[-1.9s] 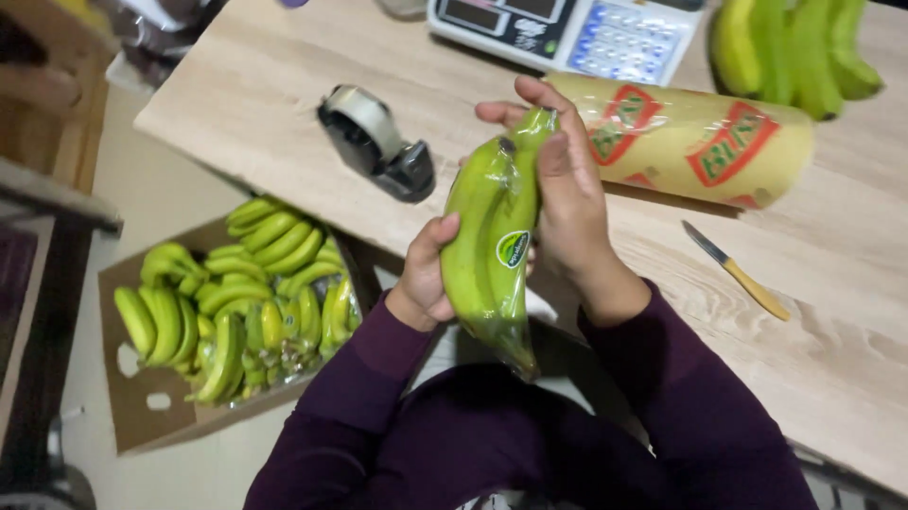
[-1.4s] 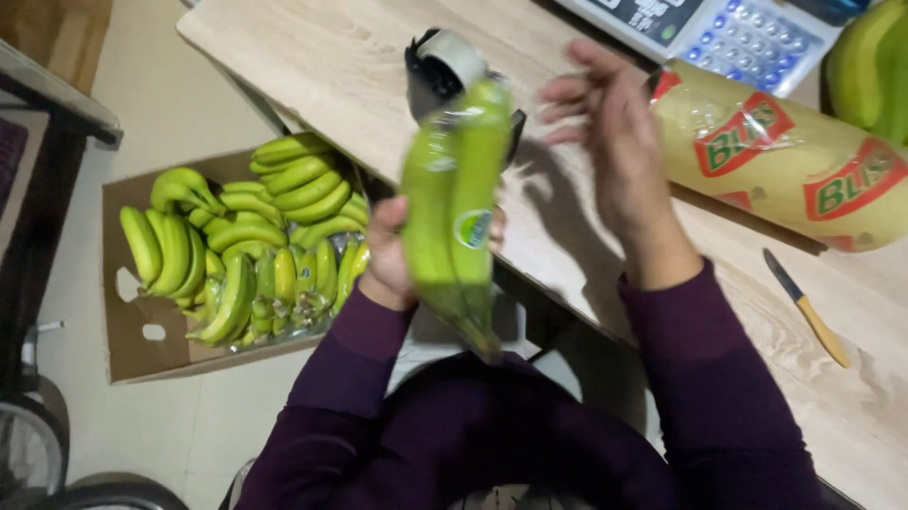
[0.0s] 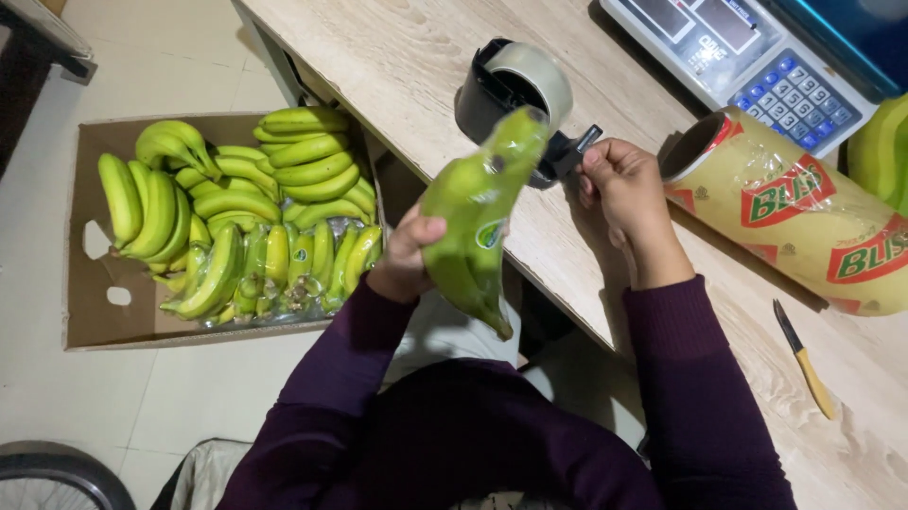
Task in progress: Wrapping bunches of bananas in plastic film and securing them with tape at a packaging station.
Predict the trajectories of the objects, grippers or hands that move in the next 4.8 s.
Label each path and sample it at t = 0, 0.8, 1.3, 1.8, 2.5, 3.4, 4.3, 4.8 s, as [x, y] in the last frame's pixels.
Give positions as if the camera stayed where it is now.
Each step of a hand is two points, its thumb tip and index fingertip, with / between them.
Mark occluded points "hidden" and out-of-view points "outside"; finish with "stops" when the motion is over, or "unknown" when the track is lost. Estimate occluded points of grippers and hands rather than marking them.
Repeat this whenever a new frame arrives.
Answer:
film-wrapped bunch of green bananas: [475, 220] [551, 267] [606, 283] [604, 305] [592, 260] [451, 171] [463, 174] [504, 190]
left hand: [448, 218]/[489, 175] [547, 327]/[544, 219] [598, 324]/[607, 242] [581, 348]/[620, 268] [574, 333]/[574, 205] [390, 141]/[420, 124] [416, 155]/[440, 118] [468, 142]/[480, 128]
right hand: [587, 150]/[584, 166] [694, 185]/[674, 182] [725, 297]/[727, 220] [663, 327]/[655, 243] [853, 311]/[761, 158] [557, 200]/[565, 199] [600, 244]/[630, 212] [622, 243]/[632, 236]

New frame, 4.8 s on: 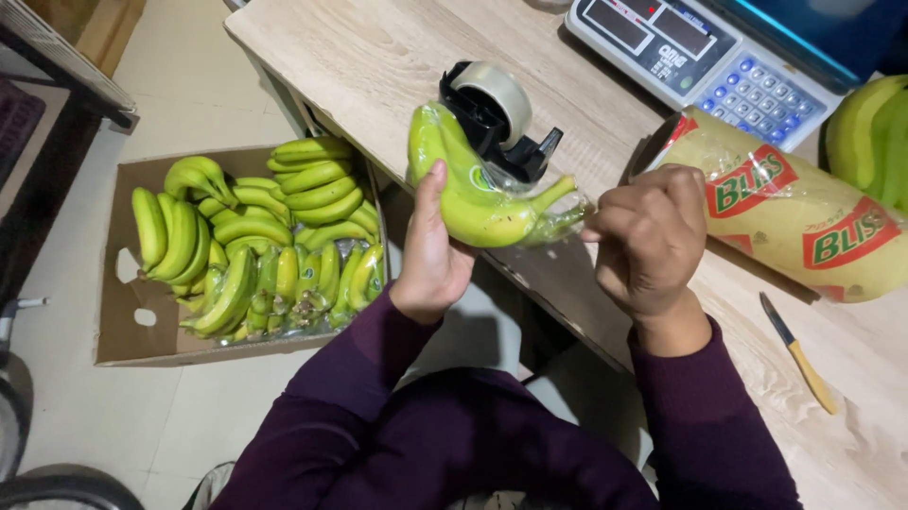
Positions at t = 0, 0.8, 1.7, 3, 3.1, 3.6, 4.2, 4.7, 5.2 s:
film-wrapped bunch of green bananas: [474, 191] [484, 191] [410, 185] [400, 184] [407, 180] [435, 187] [483, 197] [469, 197] [480, 213]
left hand: [440, 151]/[458, 141] [461, 161]/[477, 146] [373, 170]/[396, 151] [360, 168]/[412, 157] [369, 165]/[431, 154] [421, 190]/[432, 158] [480, 204]/[480, 155] [449, 217]/[452, 156] [472, 262]/[474, 154]
right hand: [575, 229]/[589, 224] [589, 187]/[579, 208] [576, 104]/[568, 104] [547, 159]/[549, 172] [544, 172]/[545, 181] [593, 224]/[594, 229] [541, 308]/[542, 244] [532, 284]/[532, 265] [536, 298]/[526, 259]

